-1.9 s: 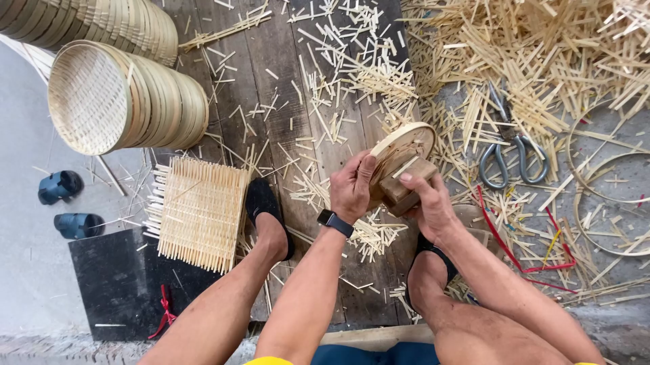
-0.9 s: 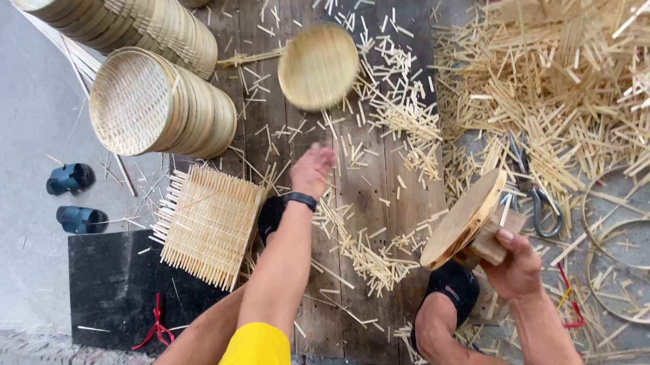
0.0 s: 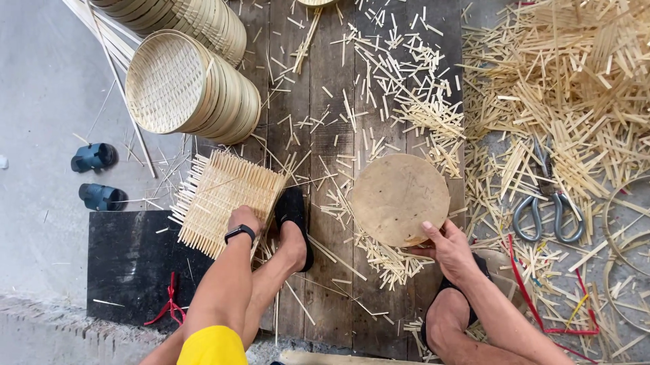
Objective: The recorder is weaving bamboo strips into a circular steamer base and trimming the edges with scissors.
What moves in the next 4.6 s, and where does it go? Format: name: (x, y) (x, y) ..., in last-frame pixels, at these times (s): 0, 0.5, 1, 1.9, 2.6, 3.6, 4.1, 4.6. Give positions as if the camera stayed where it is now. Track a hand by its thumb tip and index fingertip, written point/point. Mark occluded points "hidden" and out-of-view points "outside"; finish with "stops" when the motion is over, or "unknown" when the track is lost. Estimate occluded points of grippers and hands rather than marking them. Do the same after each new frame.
round wooden mold with block base: (400, 200) (382, 198) hidden hidden hidden hidden hidden hidden
woven bamboo mat: (231, 205) (196, 163) (386, 203) (377, 193) stops
thin bamboo hoop: (638, 228) (638, 228) (638, 228) outside hidden outside (262, 311) (301, 254)
left hand: (259, 220)/(249, 215) (195, 186)/(188, 180) (378, 264)/(388, 249) (339, 200)/(329, 190) (407, 201)/(423, 199) (269, 164)/(291, 175) (296, 151)/(303, 174) (320, 165)/(321, 185)
right hand: (426, 222)/(423, 218) (440, 221)/(431, 222) (424, 215)/(427, 206) (597, 244)/(606, 237) (445, 235)/(451, 200) (512, 153)/(465, 173) (462, 148)/(436, 172) (435, 152)/(445, 175)

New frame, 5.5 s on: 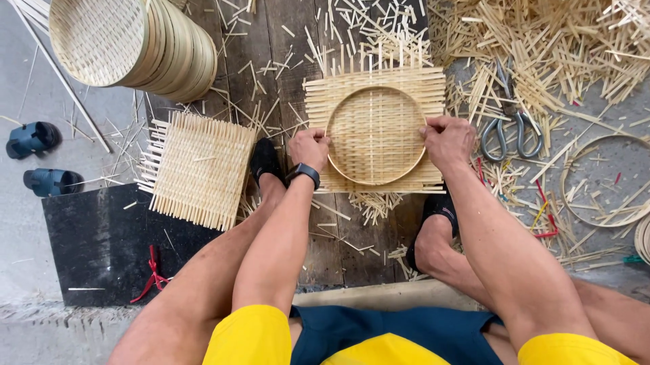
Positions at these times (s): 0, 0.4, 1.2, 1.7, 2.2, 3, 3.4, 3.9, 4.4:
woven bamboo mat: (375, 130) (375, 130) (375, 130) (380, 125) (373, 121) (374, 138) (375, 146) (373, 148) (382, 124)
thin bamboo hoop: (376, 135) (378, 134) (377, 144) (382, 138) (374, 135) (374, 147) (373, 155) (373, 155) (381, 126)
left hand: (327, 137)/(325, 133) (330, 137)/(326, 136) (329, 147)/(325, 144) (372, 91)/(373, 87) (373, 94)/(369, 94) (370, 94)/(367, 103) (369, 101)/(353, 102) (331, 120)/(330, 130) (362, 105)/(336, 93)
right hand: (423, 129)/(429, 121) (424, 129)/(432, 121) (426, 137)/(433, 131) (356, 187)/(358, 143) (377, 93)/(379, 80) (390, 98)/(388, 102) (387, 73)/(381, 89) (335, 107)/(351, 109) (540, 73)/(552, 74)

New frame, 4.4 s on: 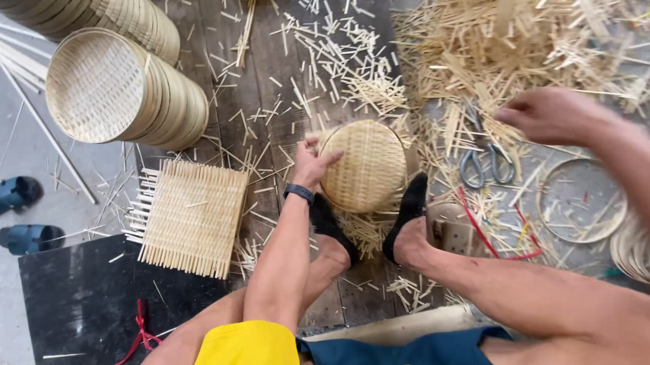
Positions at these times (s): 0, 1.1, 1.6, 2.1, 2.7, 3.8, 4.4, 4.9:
round wooden mold with block base: hidden (381, 160) (370, 172) (373, 176) (377, 181) (376, 182) (378, 188) (373, 184)
woven bamboo mat: (364, 165) (378, 155) (371, 168) (374, 172) (379, 180) stops
thin bamboo hoop: (364, 165) (377, 162) (369, 174) (373, 178) (377, 183) (376, 182) (378, 188) (373, 185)
large metal scissors: (481, 143) (479, 172) (452, 204) (423, 182) (434, 175) (425, 169) (429, 174) (419, 170)
left hand: (345, 148)/(321, 138) (398, 177)/(370, 122) (390, 180)/(354, 137) (398, 180)/(357, 149) (395, 193)/(372, 148) (390, 203)/(380, 151) (369, 209)/(400, 168) (395, 202)/(386, 166)
right hand: (497, 117)/(508, 117) (477, 198)/(481, 190) (452, 212)/(469, 197) (440, 196)/(456, 196) (447, 176)/(463, 176) (445, 165)/(458, 165) (441, 173)/(453, 167) (442, 174)/(451, 162)

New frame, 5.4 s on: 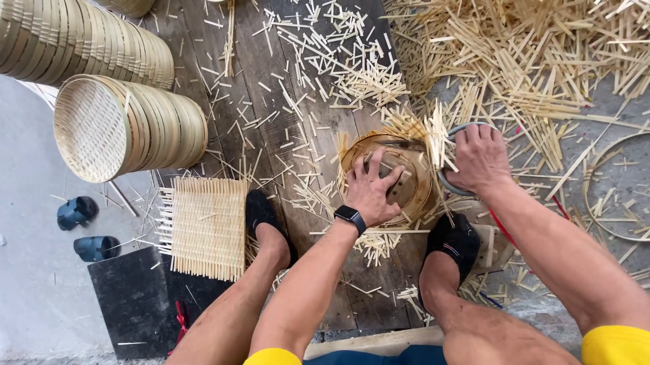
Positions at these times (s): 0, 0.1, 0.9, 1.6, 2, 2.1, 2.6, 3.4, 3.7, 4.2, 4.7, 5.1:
round wooden mold with block base: (390, 178) (391, 179) (383, 175) (381, 173) (381, 173) (375, 175) (374, 175) (395, 178) stops
woven bamboo mat: (390, 174) (391, 175) (385, 171) (381, 173) (381, 173) (376, 175) (374, 175) (397, 176) stops
thin bamboo hoop: (390, 179) (391, 180) (386, 176) (384, 176) (385, 175) (381, 176) (380, 178) (378, 182) (398, 185) (399, 185) (403, 183) (399, 177)
large metal scissors: (441, 153) (446, 153) (434, 143) (445, 143) (432, 138) (443, 144) (528, 163) (529, 108) (518, 124) stops
left hand: (394, 209)/(401, 171) (389, 210)/(400, 174) (403, 190)/(357, 154) (388, 201)/(375, 145) (383, 205)/(379, 147) (374, 204)/(384, 148) (386, 202)/(383, 151) (350, 151)/(338, 138) (399, 142)/(398, 141) (356, 141)/(353, 141) (361, 180)/(356, 179) (380, 208)/(383, 206)
right hand: (447, 162)/(476, 138) (465, 148)/(477, 146) (448, 159)/(478, 136) (474, 149)/(488, 142) (450, 152)/(472, 135) (468, 158)/(482, 151) (515, 174)/(533, 178) (518, 139)/(538, 143) (434, 171)/(441, 161) (439, 174)/(447, 170) (440, 187)/(443, 190) (437, 191)/(436, 194)

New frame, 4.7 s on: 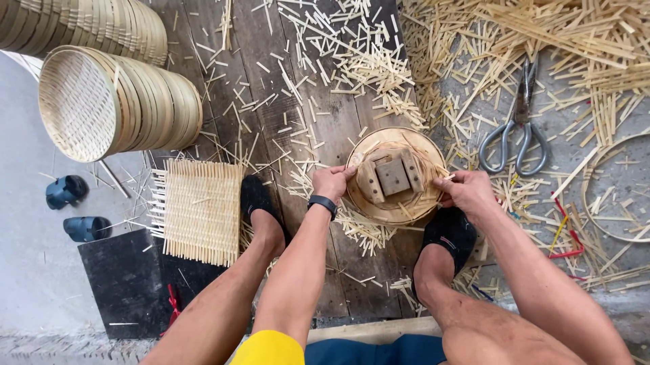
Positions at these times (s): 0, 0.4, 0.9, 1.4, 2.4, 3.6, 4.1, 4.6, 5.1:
round wooden mold with block base: (393, 175) (395, 171) (381, 183) (406, 186) (431, 179) (380, 157) hidden hidden hidden
woven bamboo mat: (396, 175) (398, 173) (367, 186) (388, 177) outside stops
thin bamboo hoop: (396, 175) (394, 170) (372, 171) (398, 165) outside stops
woven bamboo mat: (201, 212) (201, 212) (201, 212) (201, 212) (201, 212) (154, 179) (377, 166) (374, 159) (364, 147)
thin bamboo hoop: (626, 189) (626, 189) (626, 189) (626, 189) (626, 189) (626, 189) (626, 189) (626, 189) outside
left hand: (353, 170)/(348, 168) (371, 200)/(374, 198) (353, 187)/(348, 167) (379, 173)/(383, 153) (399, 165)/(406, 182) (160, 189)/(152, 188) (371, 238)/(376, 223) (326, 174)/(323, 167) (318, 161)/(289, 149)
right hand: (433, 181)/(435, 184) (430, 185)/(428, 188) (419, 177)/(441, 153) (409, 189)/(427, 160) (466, 184)/(445, 169) (436, 175)/(430, 179) (435, 163)/(427, 162) (422, 172)/(427, 162) (605, 183)/(625, 180)

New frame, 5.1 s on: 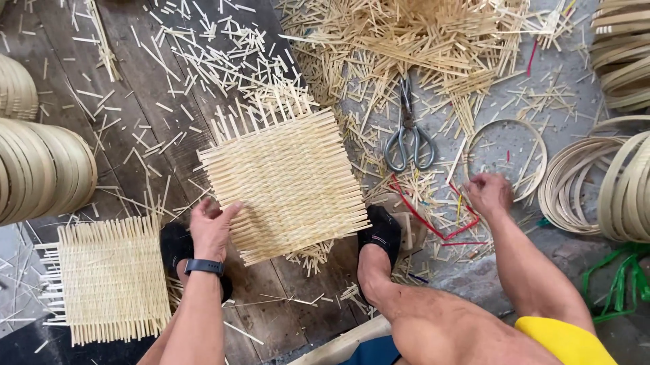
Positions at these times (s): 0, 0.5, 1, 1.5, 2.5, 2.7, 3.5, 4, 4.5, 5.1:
woven bamboo mat: (283, 186) (277, 204) stops
thin bamboo hoop: (505, 161) (328, 360) hidden outside (174, 303) (188, 281) (267, 219) (273, 220) (271, 219) (264, 211)
left hand: (240, 206)/(208, 199) (303, 194)/(291, 163) (223, 207)/(251, 249) (221, 209)/(252, 263) (189, 175)/(201, 195) (194, 175)/(206, 194) (248, 201)/(242, 200) (250, 201)/(242, 198) stops
right hand: (467, 184)/(478, 180) (407, 161)/(388, 152) (266, 256)/(270, 238) (265, 250)/(282, 248) (332, 133)/(332, 166) (325, 135)/(331, 167) (336, 170)/(339, 159) (337, 166)/(341, 158) (341, 166)/(345, 159) (327, 172)/(333, 156)

